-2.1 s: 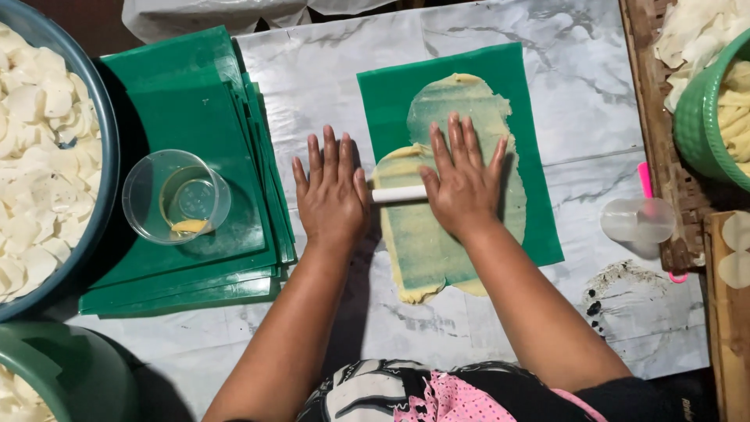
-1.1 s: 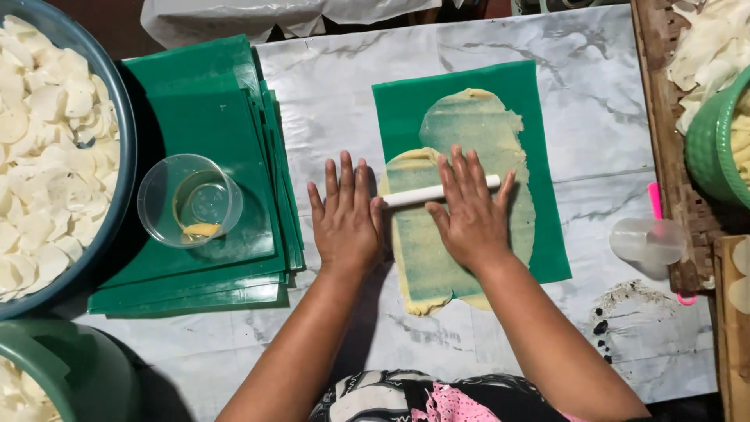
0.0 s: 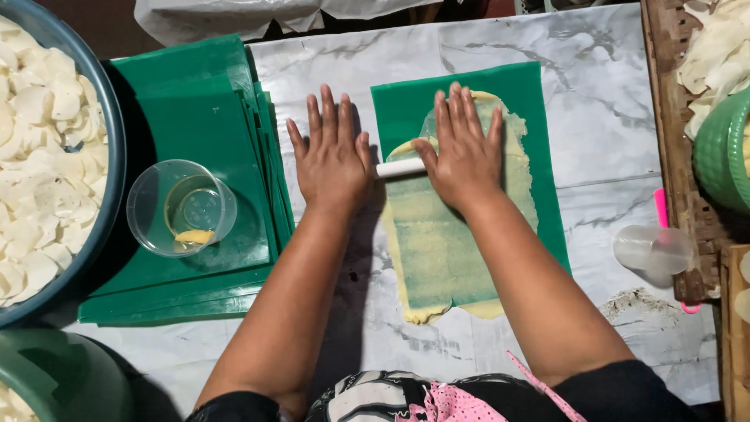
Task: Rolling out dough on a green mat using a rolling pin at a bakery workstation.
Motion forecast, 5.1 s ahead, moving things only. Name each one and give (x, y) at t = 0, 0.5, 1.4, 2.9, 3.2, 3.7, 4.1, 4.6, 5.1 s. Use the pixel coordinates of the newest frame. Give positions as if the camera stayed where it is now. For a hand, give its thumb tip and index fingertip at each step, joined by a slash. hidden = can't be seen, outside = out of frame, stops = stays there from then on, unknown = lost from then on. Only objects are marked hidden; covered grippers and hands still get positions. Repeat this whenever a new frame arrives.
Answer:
white rolling pin: (408, 166) (410, 179) (459, 261) (467, 325) stops
left hand: (367, 133)/(345, 97) (369, 161)/(343, 125) (436, 236)/(415, 193) (450, 327)/(454, 295) stops
right hand: (412, 143)/(438, 96) (419, 162)/(443, 113) (487, 221)/(492, 183) outside outside outside (729, 124)/outside outside outside

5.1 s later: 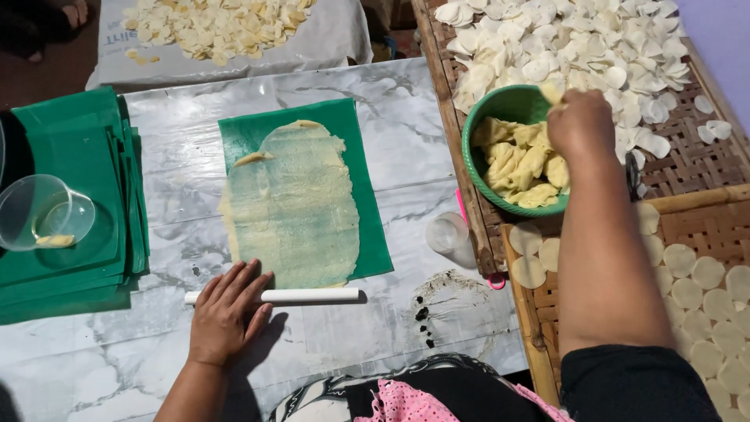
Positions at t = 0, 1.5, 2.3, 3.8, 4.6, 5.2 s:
white rolling pin: (272, 297) (274, 292) (274, 292) (345, 242) (359, 233) (358, 223)
small lump of yellow dough: (552, 94) (376, 225) hidden (367, 230) stops
small translucent plastic cup: (449, 233) (449, 233) (444, 220) (495, 154) stops
left hand: (269, 304)/(268, 274) (287, 249)/(289, 223) (385, 220)/(381, 188) (308, 234)/(305, 236) (315, 219)/(297, 181) (323, 202)/(303, 172)
right hand: (556, 111)/(557, 104) (379, 239)/(389, 233) (435, 240)/(444, 239) (390, 245)/(411, 230) (391, 210)/(403, 224) (382, 201)/(395, 171)

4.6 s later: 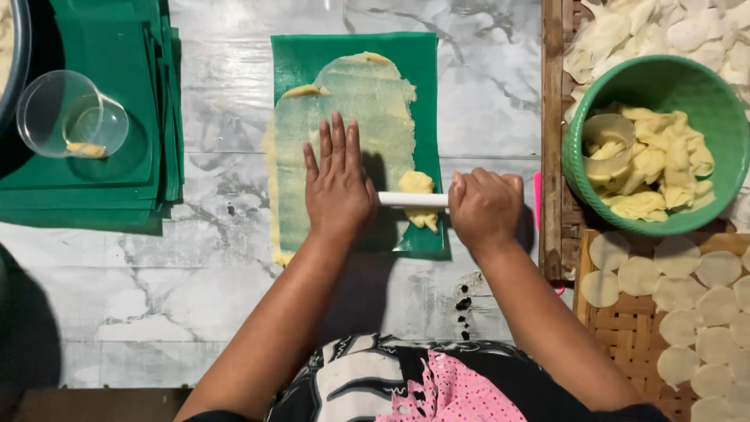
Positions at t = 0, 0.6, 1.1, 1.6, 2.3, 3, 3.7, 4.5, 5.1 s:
white rolling pin: (415, 200) (415, 189) (415, 182) (414, 191) (413, 185) (410, 201) (406, 207) (406, 236) (406, 227)
left hand: (366, 172)/(352, 122) (378, 153)/(361, 112) (377, 143)/(357, 103) (376, 164)/(361, 123) (373, 153)/(354, 116) (372, 147)/(347, 109) (365, 166)/(345, 125) (364, 219)/(347, 183) (377, 211)/(357, 175)
right hand: (454, 178)/(463, 196) (446, 165)/(471, 131) (444, 159)/(460, 170) (454, 171)/(462, 150) (444, 159)/(462, 163) (443, 155)/(465, 116) (437, 177)/(457, 138) (429, 240)/(445, 197) (433, 212)/(457, 175)

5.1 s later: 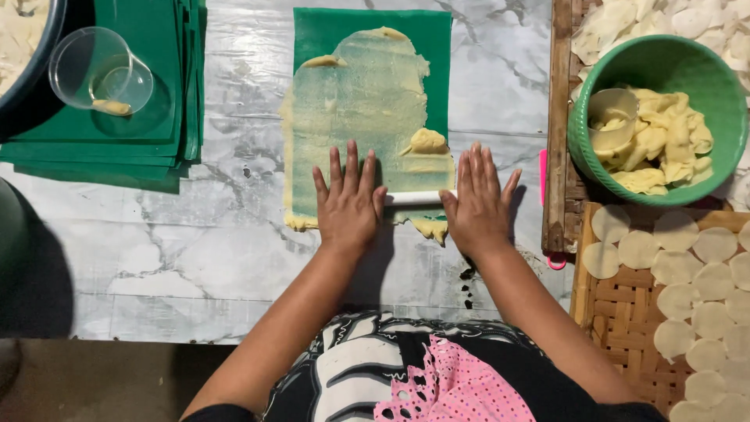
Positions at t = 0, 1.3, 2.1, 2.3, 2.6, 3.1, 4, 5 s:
white rolling pin: (415, 198) (430, 148) (428, 163) (433, 126) (430, 121) (426, 132) (418, 150) (418, 135)
left hand: (387, 185)/(370, 151) (396, 127)/(377, 132) (395, 147)/(386, 111) (395, 107)/(387, 70) (395, 93)/(387, 50) (393, 104)/(381, 65) (385, 139)/(373, 106) (390, 105)/(379, 71)
right hand: (441, 188)/(464, 154) (470, 160)/(464, 134) (466, 180)/(463, 152) (478, 142)/(472, 108) (460, 96)/(478, 71) (454, 117)/(477, 87) (447, 140)/(470, 111) (447, 102)/(472, 71)

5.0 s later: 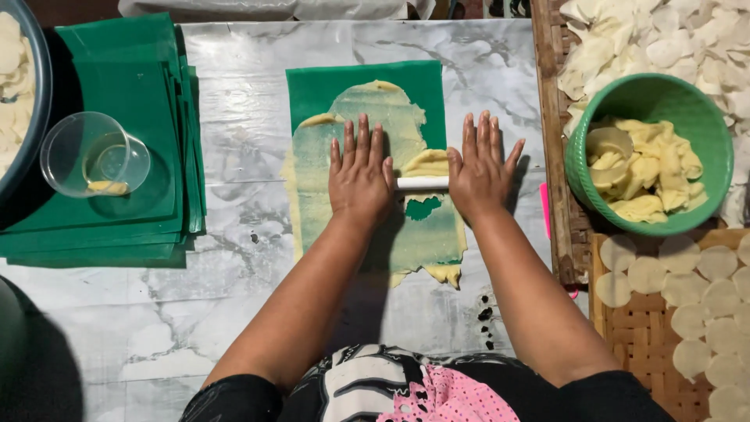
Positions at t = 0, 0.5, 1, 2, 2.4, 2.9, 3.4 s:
white rolling pin: (422, 183) (422, 198) (429, 163) (423, 180) (422, 205) (422, 202) (414, 191)
left hand: (393, 158)/(377, 125) (395, 195)/(379, 162) (395, 167)/(394, 147) (390, 156)/(373, 120) (393, 215)/(376, 177) (392, 215)/(375, 178) (405, 193)/(408, 165)
right hand: (447, 150)/(468, 118) (449, 180)/(465, 145) (463, 169)/(461, 145) (450, 153)/(462, 119) (453, 206)/(465, 169) (447, 202)/(464, 164) (454, 204)/(447, 183)

